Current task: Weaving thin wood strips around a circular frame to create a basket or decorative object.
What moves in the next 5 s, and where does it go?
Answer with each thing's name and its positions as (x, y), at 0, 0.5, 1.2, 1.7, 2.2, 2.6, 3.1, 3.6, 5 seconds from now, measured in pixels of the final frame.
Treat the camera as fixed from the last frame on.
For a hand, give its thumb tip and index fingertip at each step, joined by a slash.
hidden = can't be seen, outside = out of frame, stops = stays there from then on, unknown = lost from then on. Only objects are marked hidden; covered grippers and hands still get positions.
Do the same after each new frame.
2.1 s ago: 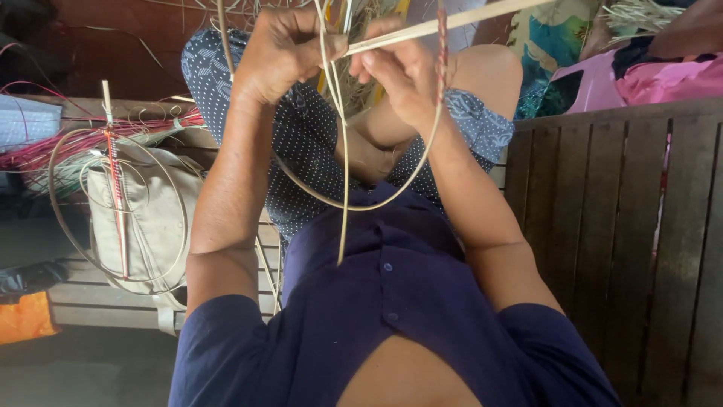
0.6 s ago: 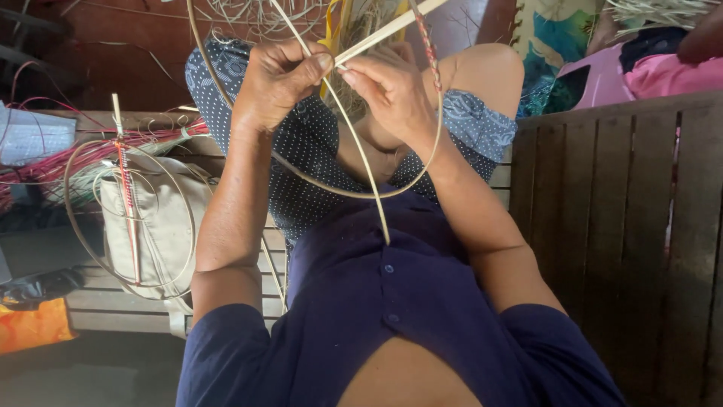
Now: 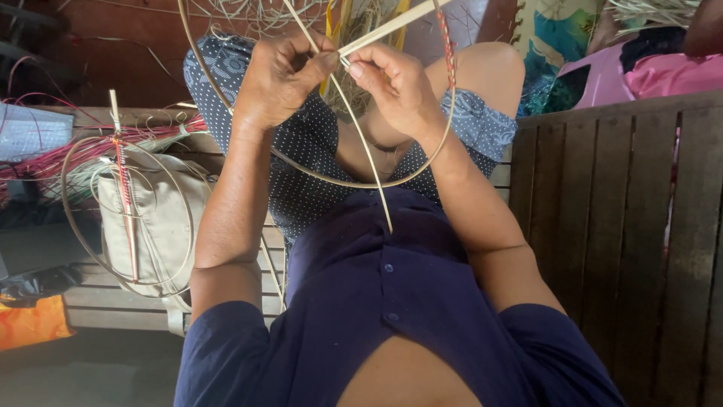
wooden hoop frame with crossed sticks: (332, 57) (334, 53) (335, 62) (320, 48) (323, 51) (332, 49) (334, 52) (338, 63) (269, 101)
short pale binding strip: (348, 64) (366, 83) (319, 93) (350, 104) (364, 60) (351, 58) (364, 69) (324, 93) (389, 19)
left hand: (334, 61)/(336, 54) (342, 67)/(343, 57) (346, 61)/(344, 48) (326, 55)/(327, 36) (327, 52)/(328, 41) (336, 55)/(339, 41) (346, 63)/(342, 51) (345, 60)/(343, 51) (265, 98)/(267, 88)
right hand: (353, 73)/(348, 70) (364, 78)/(342, 58) (355, 62)/(341, 39) (390, 30)/(395, 32) (399, 48)/(400, 33) (359, 72)/(352, 61) (361, 70)/(346, 51) (364, 65)/(351, 45) (535, 54)/(560, 30)

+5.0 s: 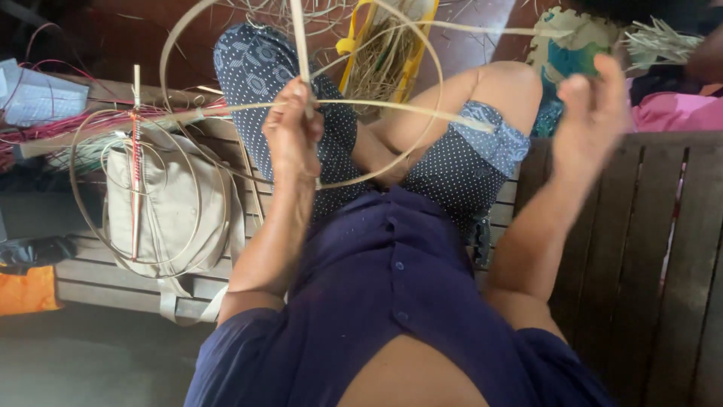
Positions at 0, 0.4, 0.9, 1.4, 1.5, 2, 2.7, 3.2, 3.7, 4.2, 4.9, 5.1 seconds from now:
wooden hoop frame with crossed sticks: (305, 93) (384, 120) (411, 131) (415, 135) (415, 135) (415, 139) (418, 146) (412, 147) (407, 146) (412, 144) stops
short pale binding strip: (435, 25) (421, 100) (425, 128) (428, 133) (428, 133) (430, 137) (432, 150) (446, 147) (367, 230) (344, 143) (433, 141) (434, 144)
left hand: (302, 90)/(304, 80) (380, 119)/(389, 109) (390, 125)/(408, 122) (413, 131)/(414, 130) (412, 131)/(413, 131) (412, 137)/(416, 133) (422, 149)/(420, 139) (418, 143)/(415, 141) (407, 134)/(405, 137) (416, 135)/(422, 137) (418, 135)/(418, 131) (426, 143)/(424, 130)
right hand: (575, 76)/(604, 55) (470, 159)/(461, 149) (430, 128)/(428, 123) (435, 132)/(432, 138) (439, 136)/(434, 139) (441, 141)/(434, 137) (440, 158)/(433, 155) (407, 185)/(397, 173) (445, 180)/(440, 171) (436, 133)/(429, 124) (441, 148)/(437, 146) (440, 151)/(438, 149)

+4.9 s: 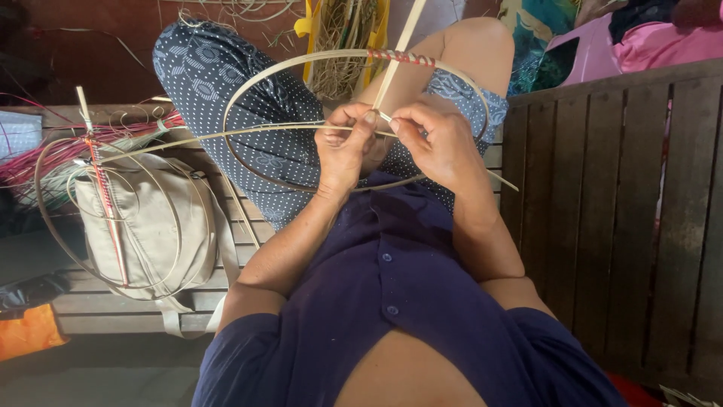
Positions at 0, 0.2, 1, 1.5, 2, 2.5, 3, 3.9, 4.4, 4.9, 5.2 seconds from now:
wooden hoop frame with crossed sticks: (366, 121) (368, 124) (358, 121) (365, 130) (372, 137) (369, 129) (362, 121) (207, 131) (138, 102) (54, 67) outside
short pale binding strip: (385, 116) (386, 120) (370, 225) (327, 192) (334, 190) (369, 196) (379, 204) (252, 91) hidden hidden hidden
left hand: (372, 113)/(371, 108) (381, 120)/(376, 106) (367, 107)/(368, 111) (372, 118)/(363, 117) (381, 126)/(364, 130) (377, 122)/(377, 114) (369, 110)/(368, 103) (201, 123)/(202, 123) unknown
right hand: (395, 123)/(390, 121) (394, 126)/(392, 125) (426, 293)/(409, 292) (388, 117)/(373, 104) (401, 126)/(384, 112) (394, 114)/(401, 119) (395, 129)/(393, 133) (507, 87)/(510, 77) (320, 70)/(315, 66) (254, 40)/(247, 46) (226, 54)/(225, 67)

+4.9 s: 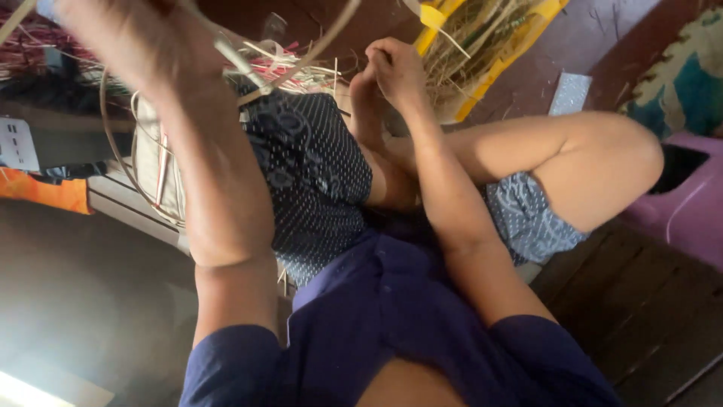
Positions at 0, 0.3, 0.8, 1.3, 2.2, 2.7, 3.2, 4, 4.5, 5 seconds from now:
wooden hoop frame with crossed sticks: (161, 60) (115, 15) (106, 40) (137, 29) (125, 32) (125, 36) (125, 45) (190, 4) stops
right hand: (376, 58)/(367, 57) (341, 55)/(334, 66) (346, 74)/(346, 82) (337, 66)/(344, 80) (308, 65)/(308, 70) (309, 52)/(304, 62) (308, 48)/(311, 52) (303, 65)/(320, 75) (314, 69)/(313, 52) (317, 67)/(319, 65)

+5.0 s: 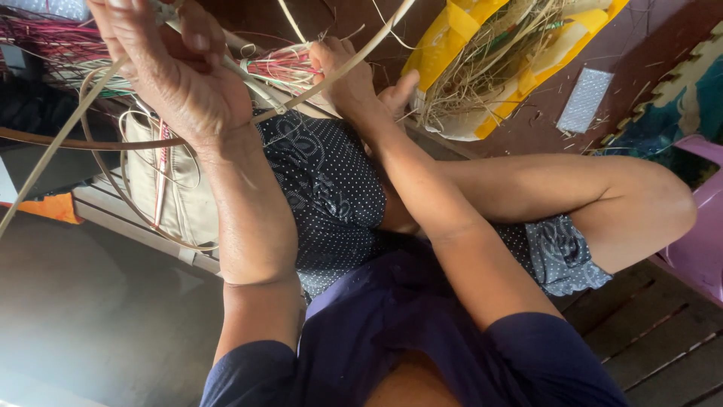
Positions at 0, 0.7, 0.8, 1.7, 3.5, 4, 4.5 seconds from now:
wooden hoop frame with crossed sticks: (181, 23) (180, 24) (179, 22) (172, 15) (290, 15) (453, 137) (605, 251)
left hand: (125, 6)/outside (126, 9)/outside (128, 8)/outside (124, 4)/outside outside unknown

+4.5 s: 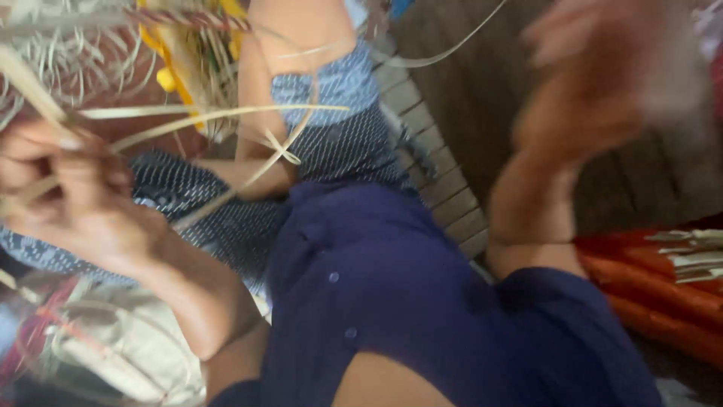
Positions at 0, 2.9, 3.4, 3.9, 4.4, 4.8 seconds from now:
wooden hoop frame with crossed sticks: (96, 147) outside (129, 154) (165, 177) (156, 185) (167, 179)
short pale binding strip: (141, 112) hidden (130, 127) hidden hidden hidden
long thin pale weaving strip: (446, 54) (298, 112) (53, 243) (78, 219) (86, 217) (93, 206)
left hand: (57, 130)/(49, 136) outside (104, 154)/(106, 137) (133, 169)/(139, 158) (140, 171)/(150, 163) (146, 166)/(151, 153)
right hand: (594, 25)/(589, 3) outside (141, 163)/(134, 165) (144, 162)/(140, 160) (141, 166)/(139, 165) (147, 166)/(148, 161)

